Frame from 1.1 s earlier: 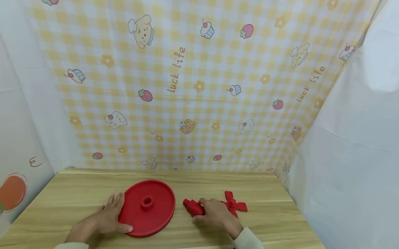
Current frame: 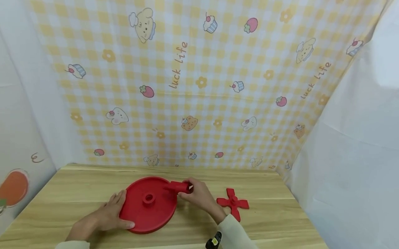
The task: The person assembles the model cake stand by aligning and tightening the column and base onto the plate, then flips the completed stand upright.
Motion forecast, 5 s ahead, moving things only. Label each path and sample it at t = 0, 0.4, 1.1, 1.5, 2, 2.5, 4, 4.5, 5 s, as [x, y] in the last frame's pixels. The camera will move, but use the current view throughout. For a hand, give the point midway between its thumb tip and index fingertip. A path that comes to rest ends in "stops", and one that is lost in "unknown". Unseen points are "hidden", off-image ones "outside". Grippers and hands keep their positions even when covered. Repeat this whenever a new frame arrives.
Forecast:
red cylindrical column: [180, 187] [172, 186] [166, 185] [157, 187] [150, 191] stops
right hand: [177, 191] [168, 189] [161, 185] [155, 184] [146, 186] [144, 189] [142, 191] [143, 191] [142, 185]

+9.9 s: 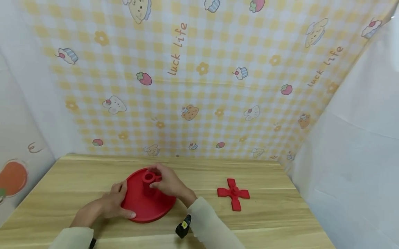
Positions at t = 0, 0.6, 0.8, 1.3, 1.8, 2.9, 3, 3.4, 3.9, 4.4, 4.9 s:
right hand: [145, 178] [143, 180] [143, 181] [143, 179] [144, 176] [142, 180] [142, 180] [142, 180] [158, 175] [231, 178] [245, 196]

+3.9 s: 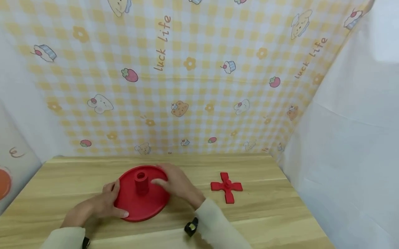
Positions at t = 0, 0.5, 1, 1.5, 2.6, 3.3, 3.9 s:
red cross-shaped base: [227, 186] [227, 186] [227, 186] [227, 187] [193, 170] [153, 170] [142, 166]
right hand: [150, 174] [223, 173] [237, 190] [238, 190] [193, 164] [151, 163] [133, 167]

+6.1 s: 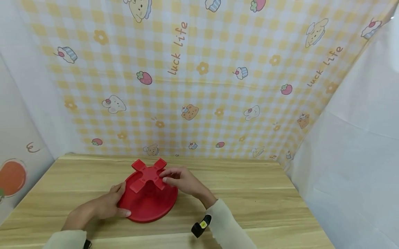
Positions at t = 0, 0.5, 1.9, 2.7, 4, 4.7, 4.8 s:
right hand: [158, 180] [165, 160] [159, 171] [156, 184] [161, 167] [165, 176] [165, 177]

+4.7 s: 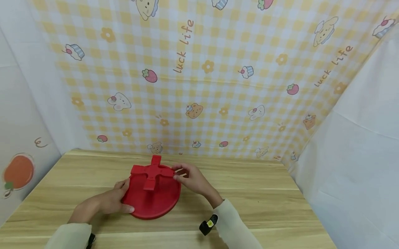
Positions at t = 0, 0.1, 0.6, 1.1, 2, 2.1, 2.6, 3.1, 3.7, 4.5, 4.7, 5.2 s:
right hand: [169, 174] [169, 175] [167, 180] [164, 184] [169, 166] [167, 167] [167, 176] [164, 183] [160, 186] [166, 168] [165, 170] [164, 177]

